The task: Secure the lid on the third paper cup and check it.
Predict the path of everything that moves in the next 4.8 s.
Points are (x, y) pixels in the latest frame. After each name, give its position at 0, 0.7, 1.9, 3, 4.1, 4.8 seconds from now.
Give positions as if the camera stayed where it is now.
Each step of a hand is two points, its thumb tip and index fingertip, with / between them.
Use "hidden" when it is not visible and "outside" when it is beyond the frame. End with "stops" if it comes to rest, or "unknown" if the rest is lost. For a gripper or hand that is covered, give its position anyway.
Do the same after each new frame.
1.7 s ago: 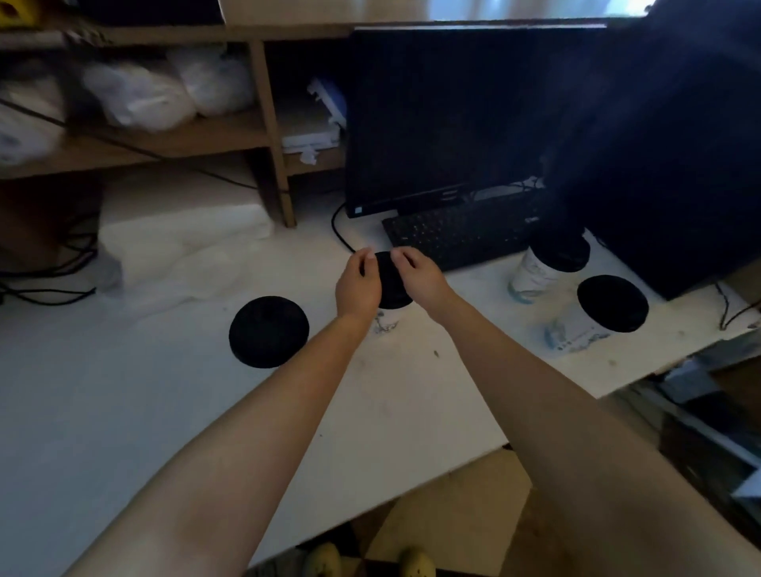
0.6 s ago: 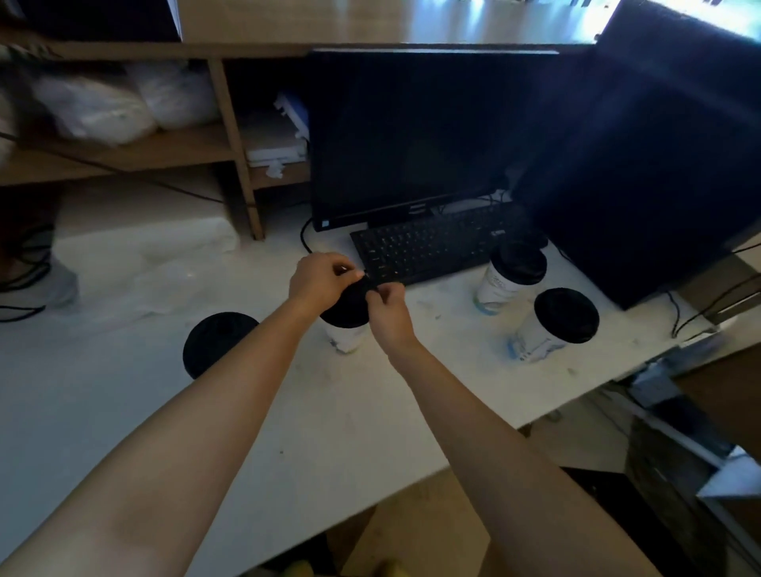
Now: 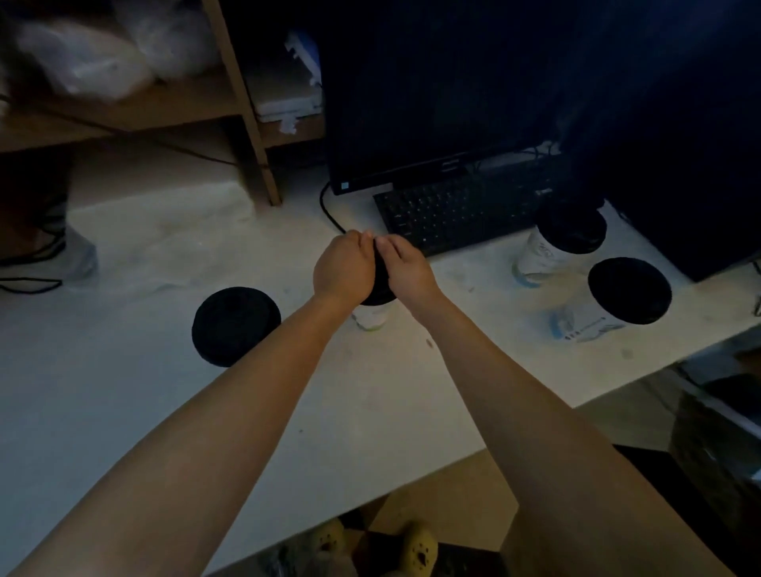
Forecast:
white paper cup with black lid: (372, 294) (361, 294) (357, 298) (395, 244) (406, 132) (409, 114)
left hand: (364, 228)/(363, 252) (387, 230)/(387, 215) (392, 233)/(370, 249) (451, 187)/(391, 158) (374, 192)/outside (358, 102)/outside
right hand: (381, 238)/(367, 249) (388, 320)/(383, 276) (323, 317)/(366, 284) (364, 281)/(402, 224) (513, 35)/(480, 87) (541, 24)/(510, 14)

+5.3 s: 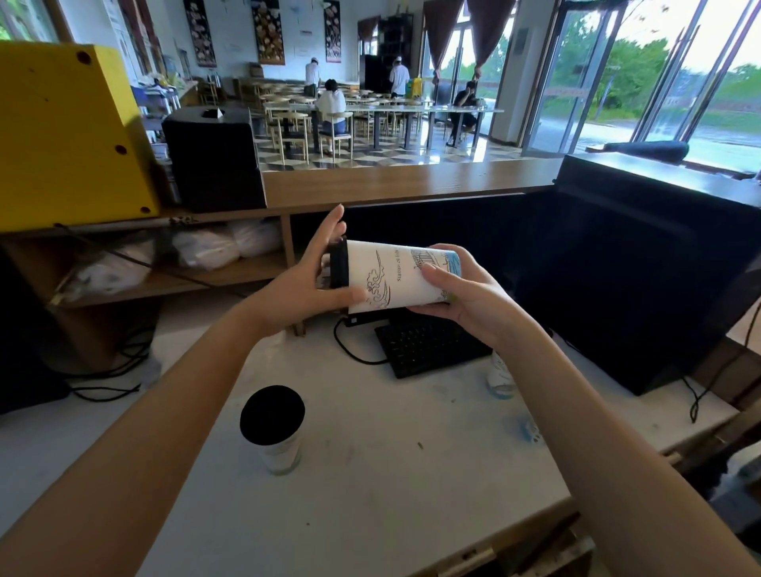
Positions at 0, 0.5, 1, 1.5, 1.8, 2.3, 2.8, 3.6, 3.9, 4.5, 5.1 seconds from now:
white paper cup with black lid: (392, 276) (386, 284) (391, 279) (395, 271) (398, 260) (381, 212) (389, 218) (384, 214) (390, 201) (430, 201) (463, 325)
left hand: (372, 292)/(341, 208) (363, 291)/(362, 265) (375, 281)/(345, 212) (384, 294)/(363, 243) (393, 301)/(365, 235) (394, 268)/(365, 234) (399, 274)/(383, 248) (359, 228)/(396, 237) (372, 185)/(380, 199) (440, 201)/(427, 164) (475, 340)/(458, 304)
right hand: (422, 268)/(421, 254) (417, 261)/(415, 229) (422, 273)/(419, 254) (431, 261)/(408, 259) (433, 247)/(418, 242) (367, 189)/(389, 175) (364, 202)/(398, 172) (394, 203)/(418, 191) (413, 228)/(430, 216) (420, 223)/(436, 182) (452, 344)/(471, 316)

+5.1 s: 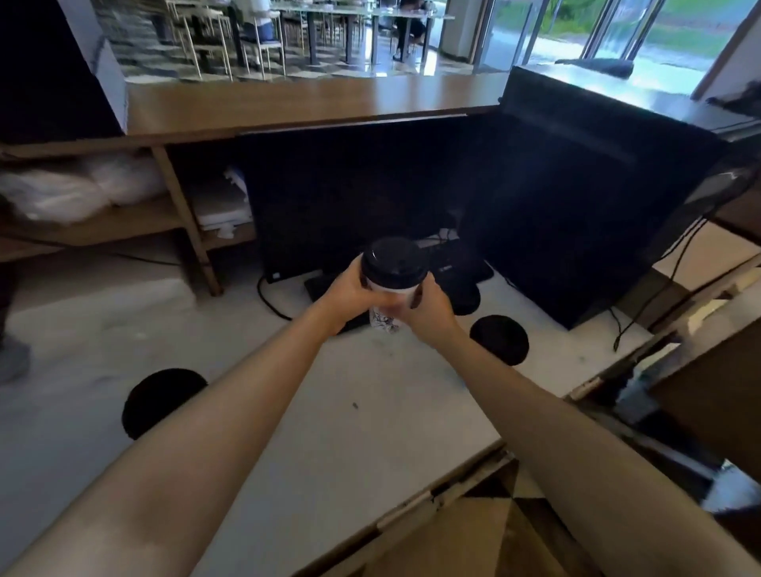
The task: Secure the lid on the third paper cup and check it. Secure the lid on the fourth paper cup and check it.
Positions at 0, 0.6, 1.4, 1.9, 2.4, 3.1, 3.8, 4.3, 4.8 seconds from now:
white paper cup with black lid: (392, 280) (398, 317) stops
white paper cup with black lid: (169, 407) (169, 407) (169, 407) (169, 407) (155, 419) (163, 417) (143, 425) (155, 424) (157, 425)
left hand: (405, 297)/(387, 254) (410, 332)/(381, 294) (357, 363)/(339, 362) (204, 477)/(195, 474) (134, 360)/(149, 351) (151, 371)/(174, 361) (155, 327)/(151, 354) (139, 371)/(163, 370) (172, 359)/(189, 349)
right hand: (381, 302)/(403, 267) (394, 335)/(409, 308) (364, 378)/(379, 375) (259, 412)/(283, 409) (168, 356)/(176, 370) (167, 367)/(166, 372) (176, 405)/(191, 406) (161, 374)/(159, 373) (183, 386)/(186, 375)

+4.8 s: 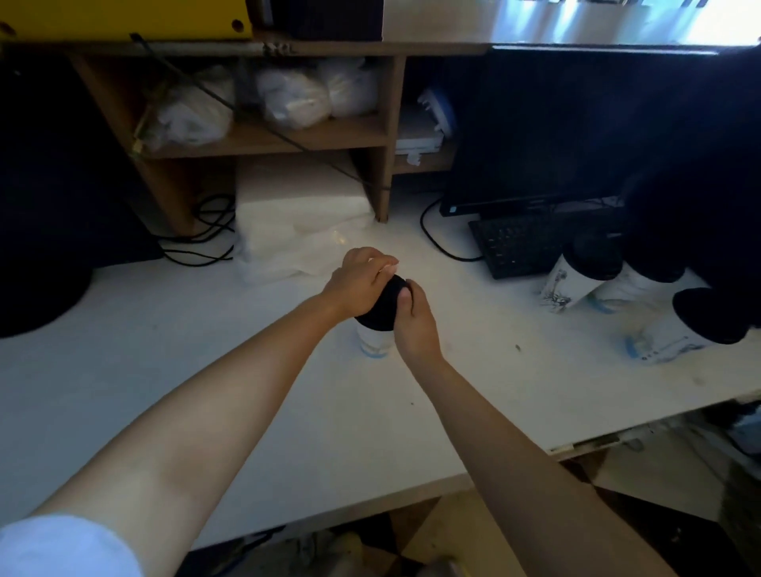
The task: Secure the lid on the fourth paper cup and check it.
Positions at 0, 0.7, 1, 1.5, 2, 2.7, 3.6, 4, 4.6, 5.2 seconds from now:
white paper cup with black lid: (379, 316) (381, 319) (379, 320) (374, 318) (375, 311) (374, 307) (438, 124) (453, 135) (446, 141) (438, 167)
left hand: (389, 264)/(393, 259) (406, 270)/(395, 266) (405, 270)/(393, 267) (404, 259)/(377, 261) (401, 271)/(386, 267) (400, 270)/(384, 272) (434, 101)/(406, 47) (430, 160)/(419, 37) (403, 116)/(406, 104) (418, 197)/(409, 82)
right hand: (405, 288)/(397, 281) (354, 347)/(371, 298) (355, 345)/(371, 299) (346, 338)/(376, 304) (343, 336)/(371, 298) (345, 333)/(374, 293) (497, 75)/(500, 71) (511, 80)/(471, 146) (479, 154)/(512, 89) (498, 142)/(462, 168)

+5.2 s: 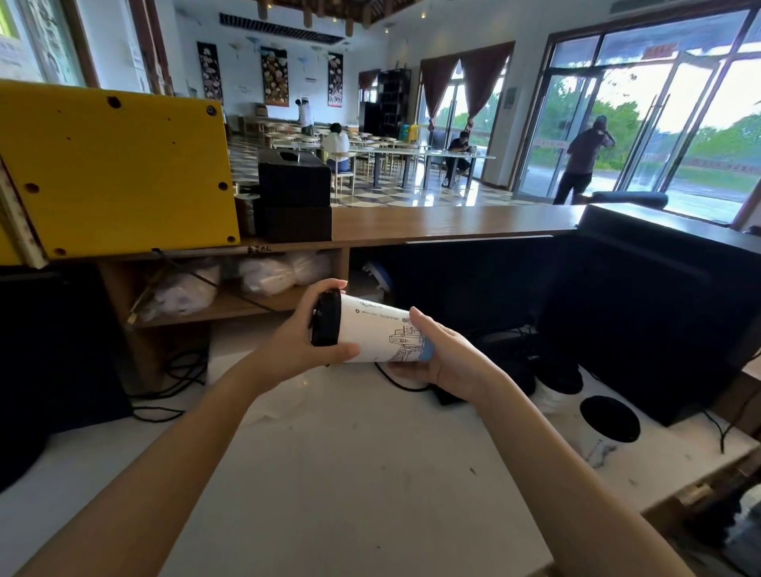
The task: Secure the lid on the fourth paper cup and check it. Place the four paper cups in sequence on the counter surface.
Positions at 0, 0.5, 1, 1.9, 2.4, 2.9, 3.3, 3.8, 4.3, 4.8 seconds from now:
white paper cup with black lid: (506, 389) (506, 389) (506, 389) (506, 389) (506, 389) (506, 389) (506, 389) (506, 389) (506, 389) (527, 381)
white paper cup with black lid: (371, 328) (378, 330) (381, 320) (381, 342) (392, 288) (412, 295) (427, 355) (428, 384) (460, 363) (470, 361)
left hand: (358, 349)/(347, 282) (365, 311)/(355, 298) (375, 338)/(365, 275) (355, 355)/(366, 350) (402, 335)/(383, 306) (419, 338)/(406, 308) (403, 368)/(430, 379) (417, 378)/(414, 373) (470, 365)/(455, 340) (476, 369)/(458, 341)
right hand: (408, 310)/(390, 324) (405, 341)/(405, 314) (423, 308)/(392, 336) (374, 322)/(393, 300) (382, 271)/(395, 243) (402, 281)/(419, 250) (445, 345)/(451, 331) (449, 416)/(460, 388) (464, 430)/(480, 402) (493, 408)/(516, 386)

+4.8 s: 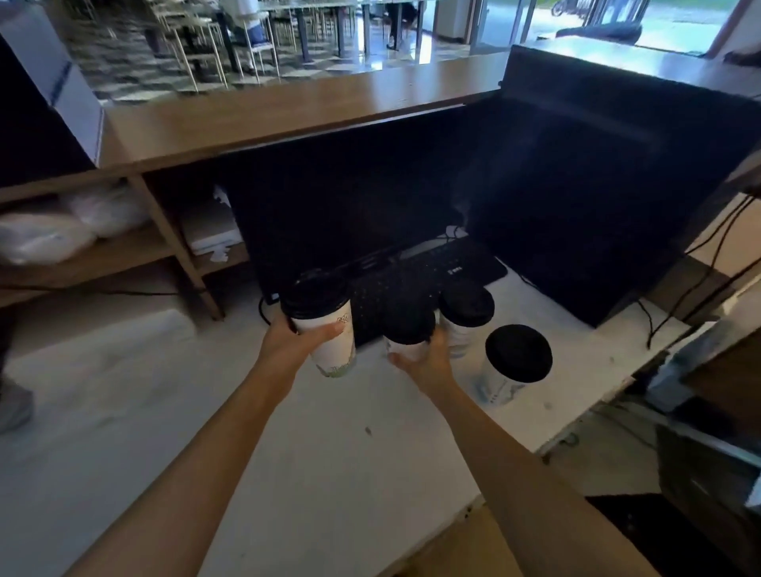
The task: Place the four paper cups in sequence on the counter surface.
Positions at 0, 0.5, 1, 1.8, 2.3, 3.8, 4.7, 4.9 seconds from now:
white paper cup with black lid: (408, 333) (413, 289) (308, 89) (228, 11) (232, 44) (240, 54) stops
white paper cup with black lid: (323, 325) (310, 307) (213, 165) (116, 35) (124, 62) (134, 59) stops
left hand: (343, 327)/(321, 291) (326, 316)/(297, 279) (247, 171)/(217, 133) (150, 40)/(122, 14) (157, 50)/(90, 42) (456, 260)/(441, 205) (481, 335)/(447, 296) (478, 331)/(441, 296)
right hand: (385, 358)/(418, 322) (368, 332)/(394, 294) (307, 181)/(325, 143) (218, 49)/(245, 39) (224, 69)/(255, 61) (521, 315)/(547, 255) (487, 379)/(519, 344) (489, 373)/(520, 340)

